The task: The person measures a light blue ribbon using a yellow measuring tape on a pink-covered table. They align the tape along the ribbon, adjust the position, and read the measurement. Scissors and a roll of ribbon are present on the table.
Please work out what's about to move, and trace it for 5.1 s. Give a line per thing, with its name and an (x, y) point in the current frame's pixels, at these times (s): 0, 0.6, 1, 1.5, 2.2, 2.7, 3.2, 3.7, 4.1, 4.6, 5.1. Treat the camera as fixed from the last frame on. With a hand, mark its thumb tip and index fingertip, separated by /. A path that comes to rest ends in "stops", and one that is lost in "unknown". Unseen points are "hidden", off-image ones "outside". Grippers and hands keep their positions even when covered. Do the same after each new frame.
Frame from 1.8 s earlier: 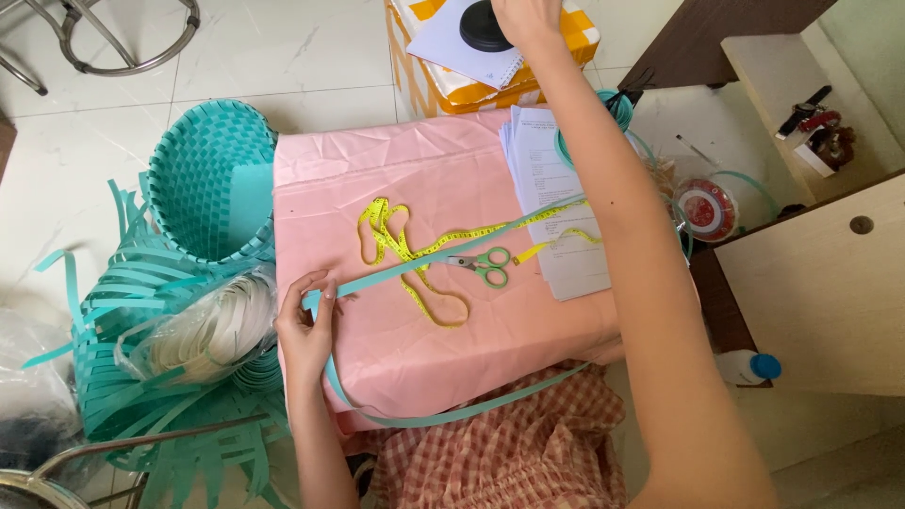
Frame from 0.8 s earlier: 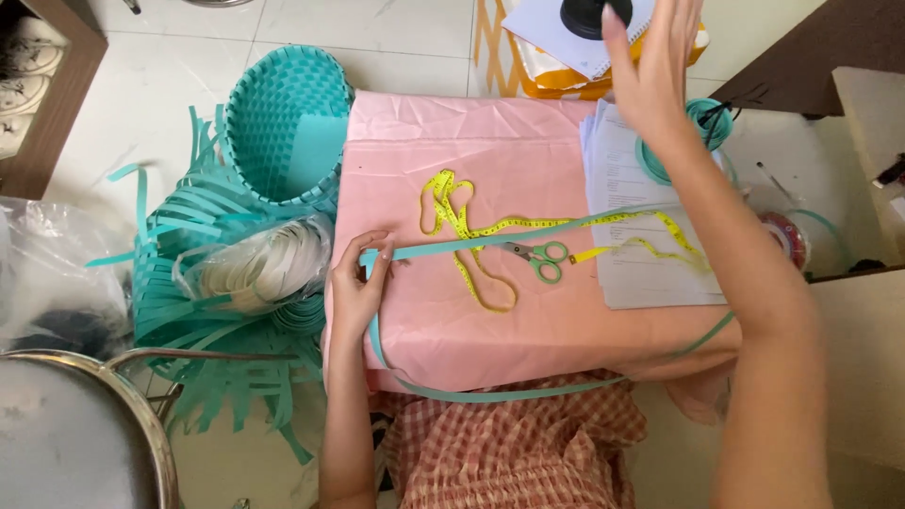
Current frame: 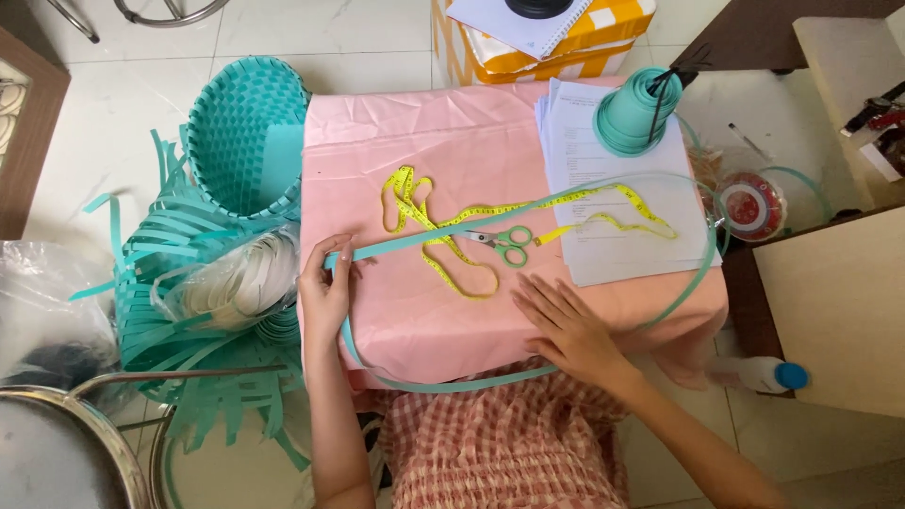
light blue ribbon strip: (711, 233) (734, 254) (726, 256) (725, 256) (722, 283) (717, 268) (717, 268) (728, 260) (730, 268) (729, 267) (737, 272)
yellow measuring tape: (428, 222) (441, 220) (439, 204) (439, 204) (439, 204) (428, 214) (424, 214) (443, 217) (455, 225) (461, 229) (465, 228)
green-handled scissors: (501, 242) (517, 227) (527, 209) stops
left hand: (344, 251)/(348, 233) (365, 252)/(369, 238) (375, 250)/(373, 229) (396, 264)/(383, 237) (418, 229)/(422, 209) (442, 301)/(434, 295) (382, 239)/(388, 207) (475, 270)/(493, 262) (484, 284)/(497, 275) (468, 271)/(476, 263) (488, 296)/(488, 292)
right hand: (516, 346)/(507, 297) (453, 277)/(450, 236) (473, 250)/(471, 240) (461, 258)/(458, 254) (792, 326)/(784, 323) (633, 284)/(627, 285) (551, 278)/(543, 282) (550, 268)/(539, 271) (549, 267)/(542, 275) (567, 258)/(560, 264) (555, 296)/(551, 295)

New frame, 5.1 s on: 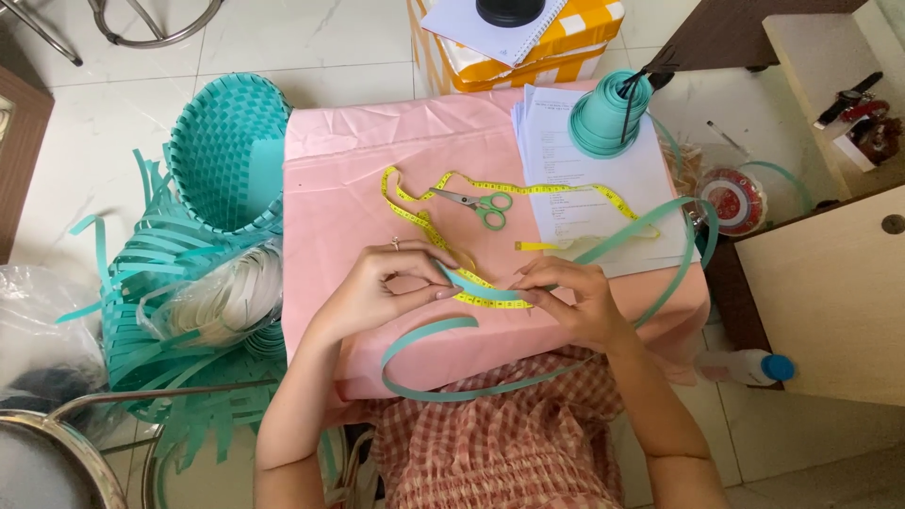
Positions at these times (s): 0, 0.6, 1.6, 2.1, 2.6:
yellow measuring tape: (427, 226) (465, 242) (623, 277) (624, 218) (651, 233)
left hand: (450, 292)/(450, 289) (455, 244)/(449, 231) (365, 266)/(359, 262) (336, 259)/(332, 257) (332, 262)/(328, 259)
right hand: (519, 290)/(514, 289) (548, 320)/(539, 294) (729, 272)/(743, 266) (832, 187)/(835, 172) (883, 162)/(874, 132)

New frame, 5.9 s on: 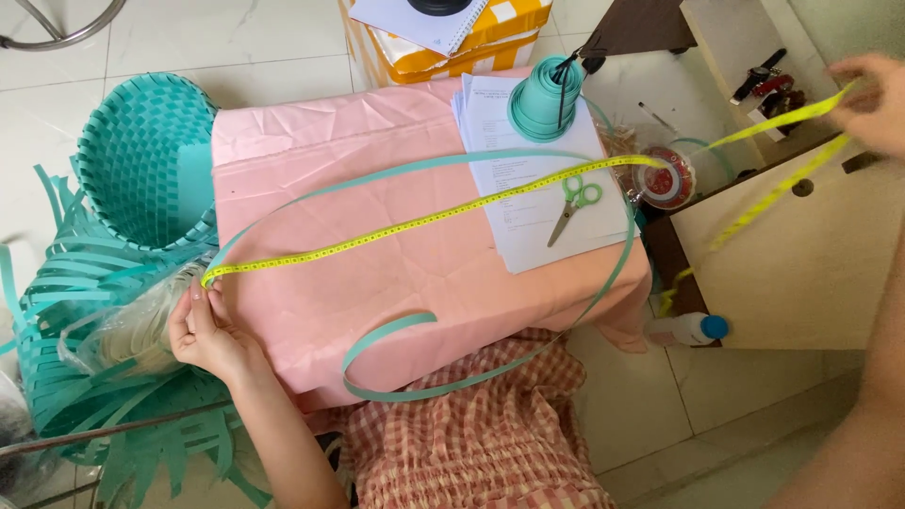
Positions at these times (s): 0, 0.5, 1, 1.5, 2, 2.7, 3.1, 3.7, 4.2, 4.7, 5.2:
light blue ribbon strip: (629, 226) (625, 258) (630, 233) (634, 234) (652, 238) (640, 238) (644, 234) (649, 240) (661, 240) (664, 244) (664, 249)
yellow measuring tape: (552, 180) (492, 207) (478, 209) (526, 201) (567, 198) (514, 194) (531, 198) (536, 205) (542, 202) (533, 211) (561, 202)
roll of light blue ribbon: (544, 100) (545, 99) (461, 110) (410, 120) stops
left hand: (197, 291)/(190, 295) (191, 298)/(183, 302) (189, 297)/(184, 301) (202, 286)/(195, 292) (414, 205)/(408, 193) (361, 181)/(357, 172) (367, 187)/(361, 178) (378, 187)/(372, 177) (381, 182)/(374, 169) (379, 180)/(373, 174) (345, 167)/(337, 158)
right hand: (799, 141)/(801, 89) (536, 135)/(577, 73) (446, 136)/(476, 75) (391, 165)/(436, 105) (414, 230)/(418, 182) (630, 183)/(630, 156) (392, 200)/(384, 168) (406, 185)/(403, 183) (412, 181)/(405, 181) (414, 186)/(409, 182) (421, 182)/(409, 178)

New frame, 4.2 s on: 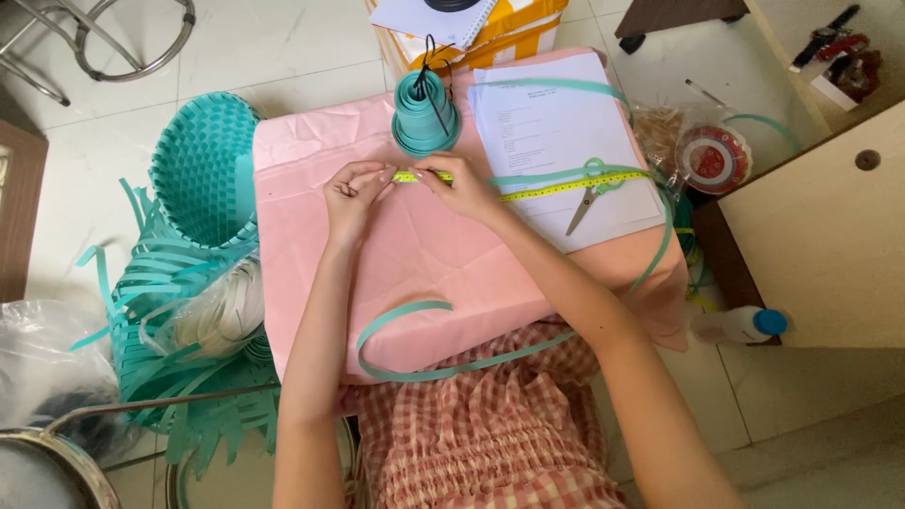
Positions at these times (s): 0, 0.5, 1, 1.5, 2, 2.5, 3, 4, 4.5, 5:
yellow measuring tape: (544, 191) (537, 200) (565, 190) (561, 192) (555, 184) (553, 190) (596, 197) (551, 160) (550, 173) (552, 174)
left hand: (389, 174)/(383, 162) (389, 173)/(384, 168) (357, 162)/(350, 154) (346, 160)/(337, 153) (338, 157)/(330, 152) (323, 157)/(314, 152) (322, 159)/(315, 158) (318, 164)/(309, 157) (330, 161)/(321, 154) (338, 162)/(328, 157)
right hand: (416, 172)/(409, 172) (418, 177)/(413, 173) (425, 173)/(413, 169) (421, 178)/(421, 178) (409, 184)/(428, 187) (426, 198)/(438, 202) (715, 200)/(724, 212) (395, 188)/(385, 165) (413, 182)/(410, 175) (416, 179)/(413, 178)

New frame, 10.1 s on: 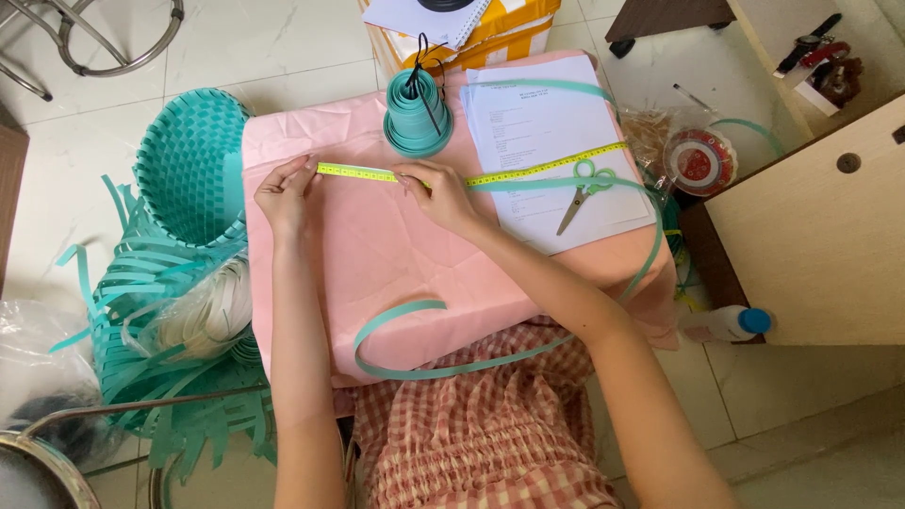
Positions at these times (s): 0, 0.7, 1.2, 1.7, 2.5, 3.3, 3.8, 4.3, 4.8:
left hand: (312, 160)/(303, 156) (294, 159)/(285, 155) (292, 158)/(283, 155) (287, 157)/(277, 154) (288, 156)/(278, 154) (282, 154)/(274, 150) (343, 157)/(334, 149) (378, 167)/(367, 155) (378, 166)/(368, 156)

